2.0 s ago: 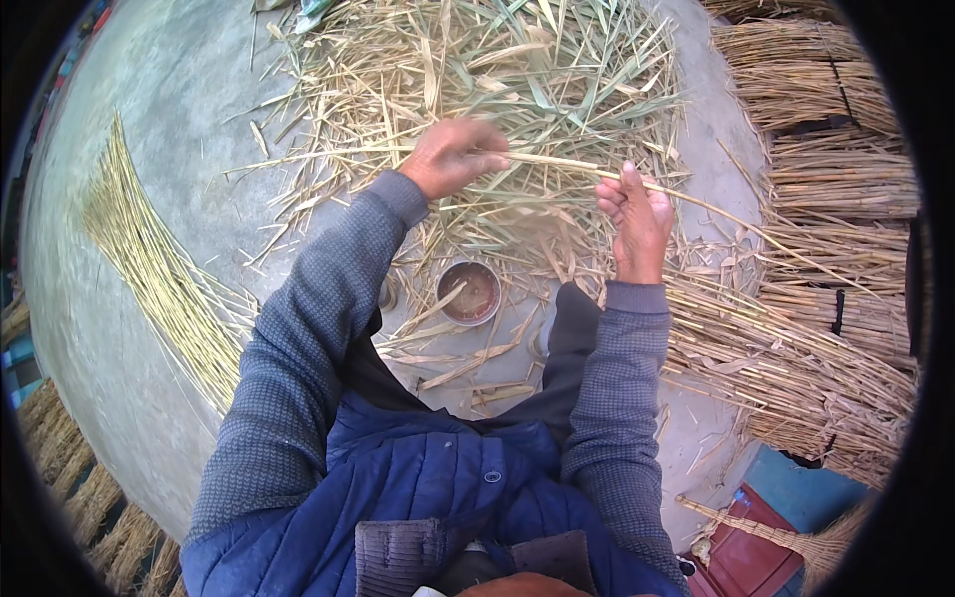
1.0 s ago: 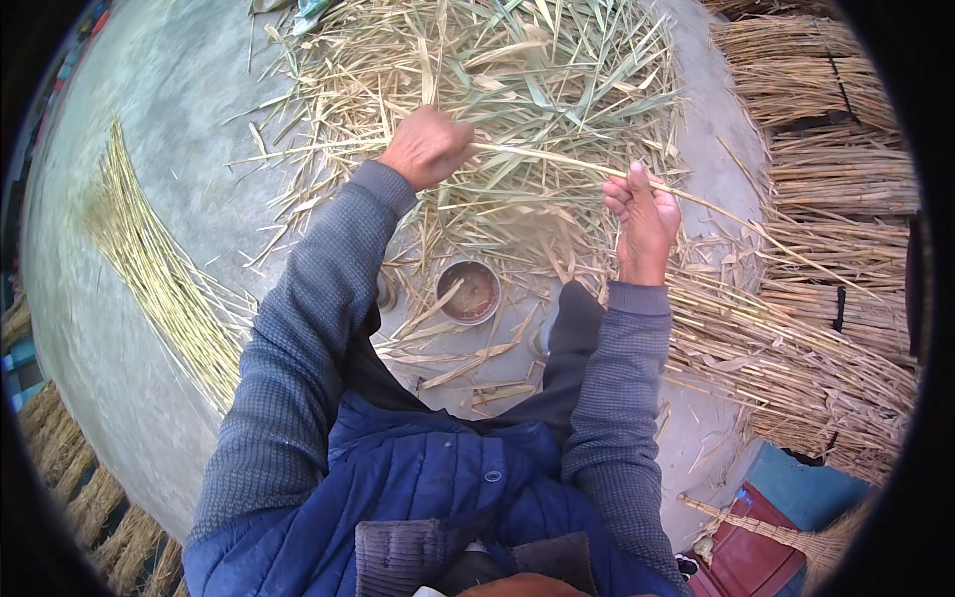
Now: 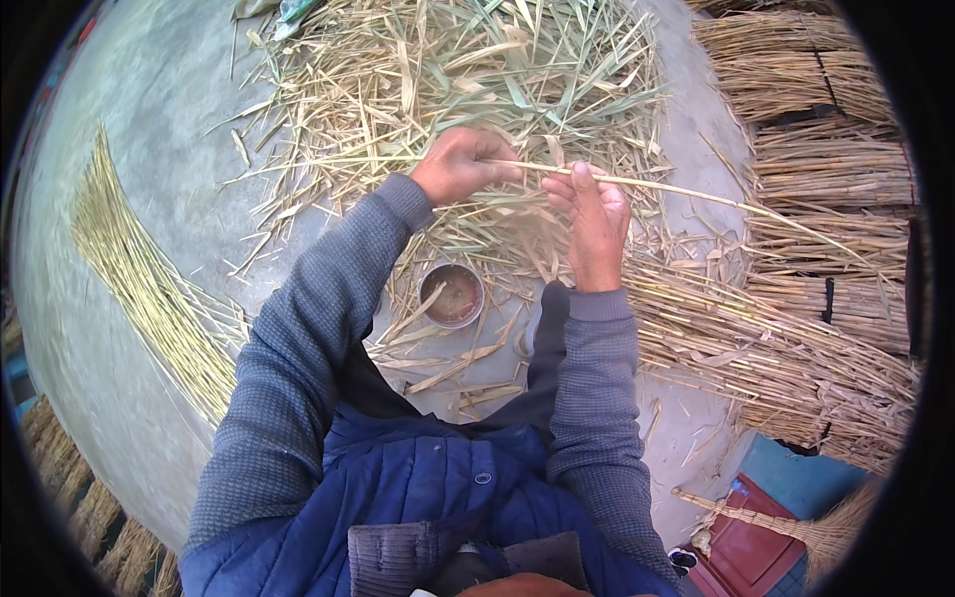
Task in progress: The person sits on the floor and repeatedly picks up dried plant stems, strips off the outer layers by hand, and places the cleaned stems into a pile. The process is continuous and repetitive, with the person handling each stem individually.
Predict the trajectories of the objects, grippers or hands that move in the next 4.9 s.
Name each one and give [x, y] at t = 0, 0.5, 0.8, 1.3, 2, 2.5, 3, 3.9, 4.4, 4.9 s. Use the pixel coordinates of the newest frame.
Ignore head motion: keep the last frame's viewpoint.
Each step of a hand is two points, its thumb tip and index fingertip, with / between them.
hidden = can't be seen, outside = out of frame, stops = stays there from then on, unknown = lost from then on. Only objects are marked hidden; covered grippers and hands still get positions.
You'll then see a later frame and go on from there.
long thin reed stem: [549, 169] [547, 186] [542, 181] [531, 187] [527, 164] [534, 165] [517, 159] [515, 150] [524, 163] [531, 166]
long green reed leaf: hidden hidden hidden hidden hidden hidden hidden [742, 264] [776, 258] [757, 233]
left hand: [517, 178]/[510, 171] [503, 172]/[499, 167] [481, 175]/[479, 173] [428, 112]/[415, 102] [490, 170]/[483, 156] [512, 170]/[505, 160] [367, 53]/[373, 54] [485, 154]/[479, 138] [524, 172]/[515, 166] [526, 175]/[517, 163]
right hand: [578, 163]/[564, 166] [571, 176]/[563, 174] [590, 177]/[582, 171] [606, 182]/[597, 175] [587, 164]/[577, 164] [569, 161]/[557, 165] [584, 165]/[569, 172] [612, 167]/[599, 169] [585, 167]/[574, 172] [588, 166]/[572, 182]

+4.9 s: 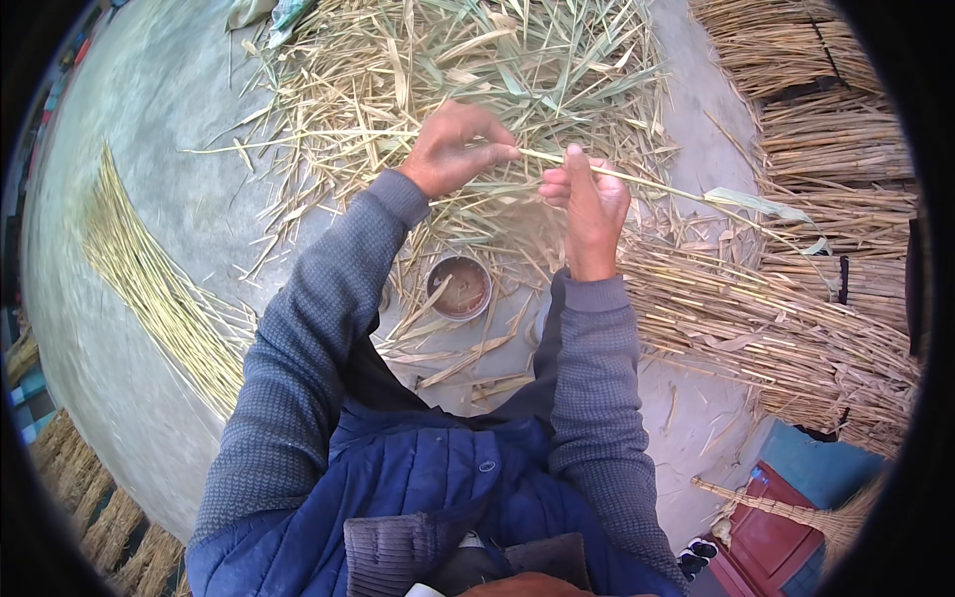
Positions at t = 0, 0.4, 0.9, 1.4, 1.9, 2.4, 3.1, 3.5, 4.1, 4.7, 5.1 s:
long thin reed stem: [519, 151] [516, 153] [477, 121] [459, 136] [467, 138] [460, 141] [454, 142] [450, 135] [446, 167] [419, 123] [429, 132]
long green reed leaf: [761, 206] [754, 214] [711, 184] [625, 145] [579, 18] hidden hidden hidden hidden hidden hidden
short green reed leaf: hidden hidden hidden hidden hidden hidden [773, 209] [716, 190] [726, 220] [677, 166] [602, 132]
leafy green reed tip: hidden hidden hidden hidden hidden hidden hidden hidden [829, 202] [761, 253] [738, 226]
left hand: [515, 160]/[506, 149] [447, 73]/[442, 72] [449, 127]/[437, 117] [484, 145]/[475, 138] [458, 86]/[452, 87] [488, 142]/[477, 130] [491, 136]/[483, 121] [496, 147]/[484, 141] [498, 150]/[492, 150] [490, 140]/[480, 133] [511, 149]/[503, 135]
right hand: [578, 146]/[564, 164] [587, 149]/[572, 168] [622, 142]/[609, 147] [568, 151]/[564, 145] [566, 156]/[571, 151] [567, 153]/[573, 147] [545, 151]/[550, 144] [574, 146]/[572, 143] [561, 163]/[557, 159] [578, 151]/[576, 147] [571, 150]/[570, 148]

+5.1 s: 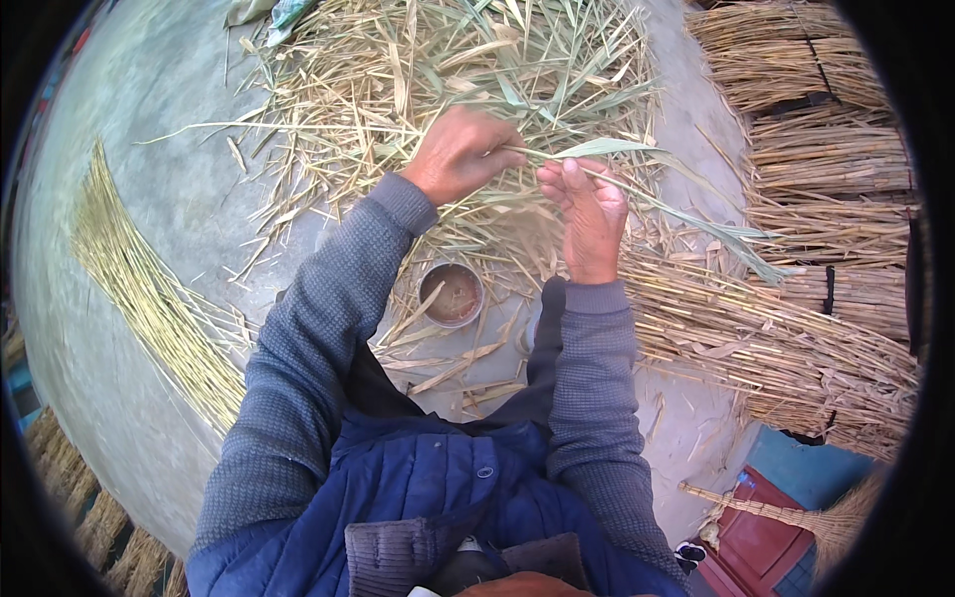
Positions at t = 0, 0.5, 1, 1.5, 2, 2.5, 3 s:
long thin reed stem: [448, 140] [454, 149] [437, 150] [390, 159] [207, 225] [180, 336] [180, 336]
short green reed leaf: [604, 146] [484, 30] hidden hidden hidden hidden hidden
leafy green reed tip: [731, 239] [746, 252] [759, 240] [718, 158] [547, 132] hidden hidden
left hand: [515, 159]/[507, 146] [458, 90]/[443, 83] [502, 161]/[490, 153] [476, 167]/[465, 157] [313, 204]/[304, 203] [200, 435]/[197, 428] [217, 330]/[208, 311]
right hand: [574, 163]/[571, 160] [581, 169]/[577, 169] [567, 166]/[572, 164] [544, 182]/[554, 172] [477, 164]/[492, 142] [449, 299]/[438, 287] [451, 296]/[449, 292]

